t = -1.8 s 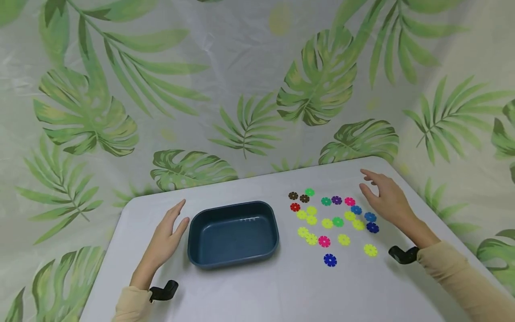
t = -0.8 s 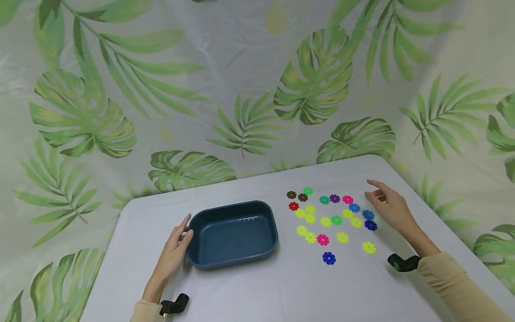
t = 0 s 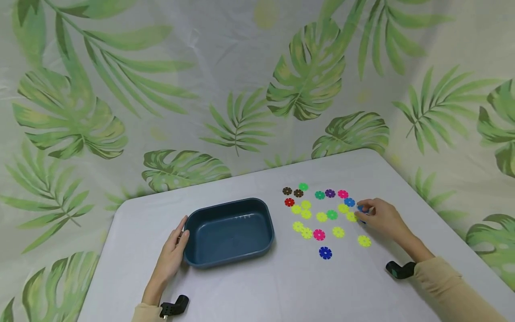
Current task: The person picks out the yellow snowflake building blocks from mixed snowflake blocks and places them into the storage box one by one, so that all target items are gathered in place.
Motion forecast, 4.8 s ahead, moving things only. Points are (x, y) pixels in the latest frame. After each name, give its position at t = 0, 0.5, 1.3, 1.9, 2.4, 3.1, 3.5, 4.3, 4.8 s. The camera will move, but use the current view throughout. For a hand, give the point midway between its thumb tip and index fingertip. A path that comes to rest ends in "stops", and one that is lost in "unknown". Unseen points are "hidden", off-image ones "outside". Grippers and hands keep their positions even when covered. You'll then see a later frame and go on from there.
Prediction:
yellow snowflake block: (352, 216) (352, 216) (352, 218) (348, 212) (327, 198) (276, 192) (244, 201) (209, 223) (203, 228)
right hand: (358, 210) (355, 217) (354, 219) (352, 213) (330, 199) (279, 193) (248, 201) (214, 222) (210, 229)

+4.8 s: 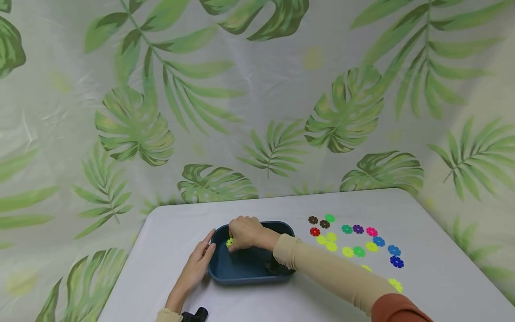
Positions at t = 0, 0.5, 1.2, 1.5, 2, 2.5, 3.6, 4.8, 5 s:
right hand: (236, 244) (234, 248) (234, 248) (233, 247) (234, 246) (247, 223) (344, 215) (376, 246) (374, 246)

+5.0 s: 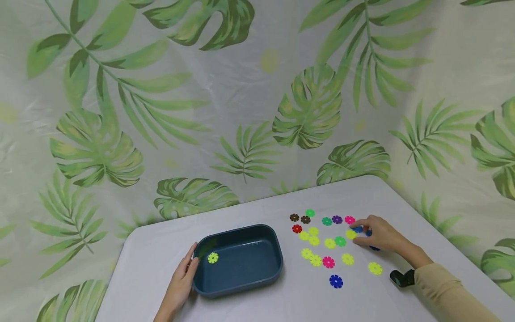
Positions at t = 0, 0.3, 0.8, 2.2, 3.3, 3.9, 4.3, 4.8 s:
yellow snowflake block: (351, 234) (351, 234) (351, 235) (321, 215) (249, 226) (231, 239) (224, 245) (222, 249)
right hand: (354, 234) (353, 235) (353, 236) (323, 216) (251, 226) (234, 239) (228, 245) (226, 248)

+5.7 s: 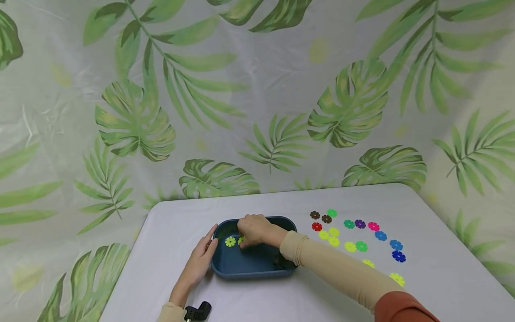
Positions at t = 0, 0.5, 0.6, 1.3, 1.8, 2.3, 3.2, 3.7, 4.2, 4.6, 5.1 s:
yellow snowflake block: (398, 279) (398, 279) (398, 279) (398, 279) (398, 279) (398, 279) (398, 279) (399, 278) (399, 277) (391, 263) (349, 233)
right hand: (245, 241) (246, 241) (246, 242) (258, 222) (327, 220) (374, 246) (398, 280) (400, 281) (400, 279) (392, 265) (351, 236)

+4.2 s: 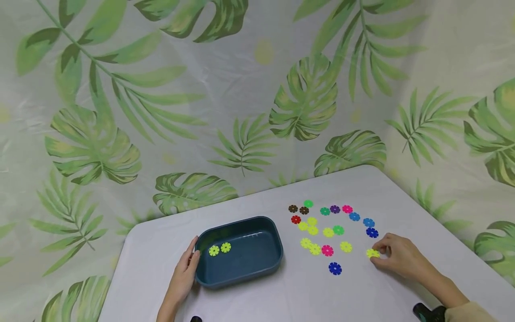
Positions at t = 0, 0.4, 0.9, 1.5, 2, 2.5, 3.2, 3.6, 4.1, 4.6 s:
yellow snowflake block: (373, 253) (363, 241) (322, 220) (269, 220) (243, 232) (234, 238) (234, 242) stops
right hand: (373, 255) (364, 243) (324, 223) (273, 222) (245, 232) (238, 239) stops

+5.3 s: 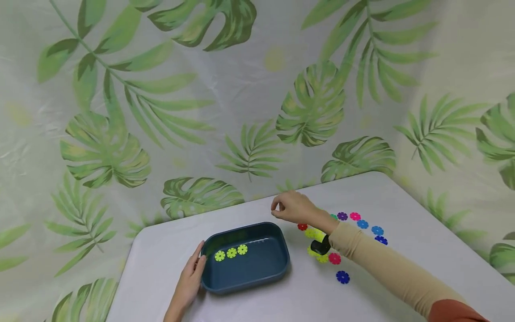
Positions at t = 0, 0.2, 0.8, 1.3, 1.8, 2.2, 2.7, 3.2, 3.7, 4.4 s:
yellow snowflake block: (355, 254) (355, 254) (355, 254) (355, 254) (355, 254) (355, 254) (355, 255) (356, 255) (338, 237) (284, 226)
right hand: (275, 212) (295, 212) (339, 223) (362, 242) (360, 257) (356, 256) (355, 256) (356, 256) (340, 237) (287, 227)

